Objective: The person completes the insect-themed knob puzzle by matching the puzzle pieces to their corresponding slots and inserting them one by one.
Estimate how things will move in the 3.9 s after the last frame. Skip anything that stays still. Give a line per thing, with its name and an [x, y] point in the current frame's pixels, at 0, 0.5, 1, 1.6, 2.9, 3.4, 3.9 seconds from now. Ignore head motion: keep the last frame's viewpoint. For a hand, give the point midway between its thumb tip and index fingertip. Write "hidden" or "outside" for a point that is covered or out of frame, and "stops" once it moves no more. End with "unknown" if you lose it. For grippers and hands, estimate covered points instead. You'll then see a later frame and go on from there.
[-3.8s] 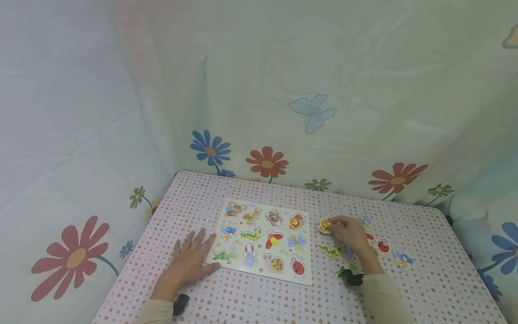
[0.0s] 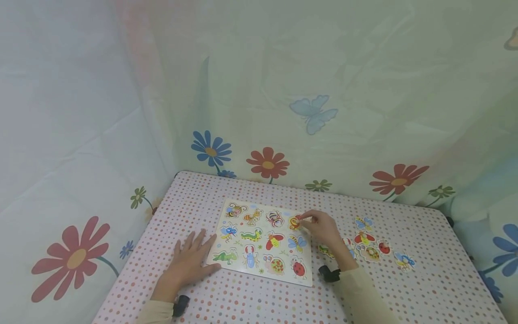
right hand: [312, 220] [327, 222] [354, 226] [399, 239] [420, 262] [419, 262] [416, 258]

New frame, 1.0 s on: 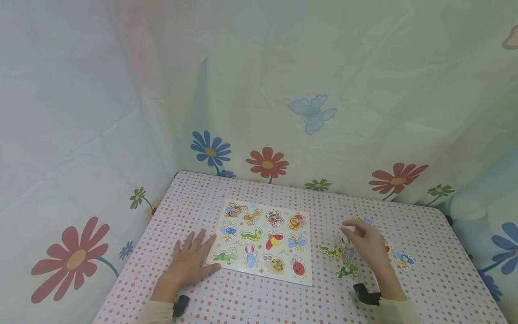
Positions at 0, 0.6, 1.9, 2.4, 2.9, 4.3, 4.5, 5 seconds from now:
blue-winged fly puzzle piece: [404, 259] hidden [403, 260] [403, 259] [398, 257] [321, 237] [308, 234] [282, 230]
right hand: [354, 225] [399, 238] [420, 261] [419, 261] [415, 256] [334, 234] [321, 231] [295, 229]

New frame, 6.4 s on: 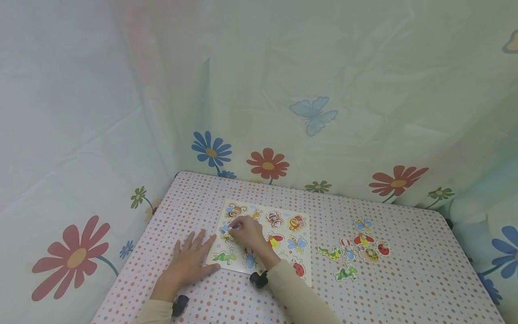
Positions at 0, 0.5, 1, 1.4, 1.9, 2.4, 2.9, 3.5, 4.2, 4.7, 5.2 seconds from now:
right hand: [241, 229] [239, 232] [237, 233] [237, 233] [243, 228] [263, 222] [286, 225] [322, 228] [345, 245] [340, 250] [341, 252]

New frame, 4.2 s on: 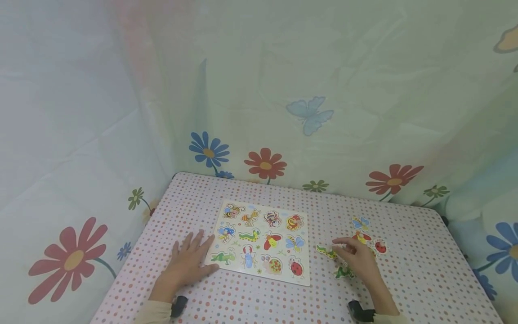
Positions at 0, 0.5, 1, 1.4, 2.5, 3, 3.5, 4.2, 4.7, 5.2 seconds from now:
green caterpillar puzzle piece: [327, 252] [327, 251] [326, 251] [326, 250] [310, 244] [292, 237] [266, 234] [249, 235] stops
right hand: [343, 243] [338, 249] [338, 251] [339, 251] [322, 243] [303, 237] [279, 235] [260, 232] stops

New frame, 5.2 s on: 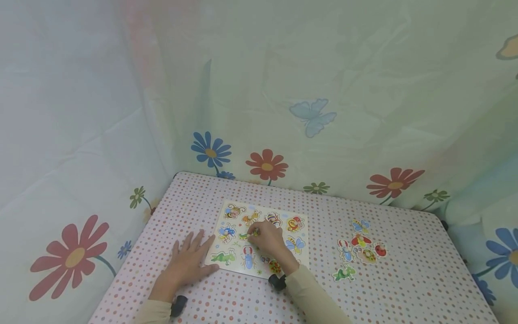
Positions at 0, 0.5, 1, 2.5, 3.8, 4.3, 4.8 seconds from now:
right hand: [259, 236] [259, 237] [265, 231] [318, 229] [375, 237] stops

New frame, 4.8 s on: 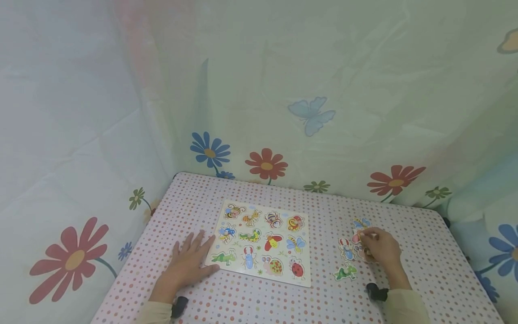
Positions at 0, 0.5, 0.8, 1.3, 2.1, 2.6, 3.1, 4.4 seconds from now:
red-winged firefly puzzle piece: [359, 236] [359, 233] [350, 232] [326, 232] [287, 233] [275, 239] stops
right hand: [374, 235] [375, 232] [365, 231] [339, 230] [298, 231] [286, 235] [283, 239] [290, 231]

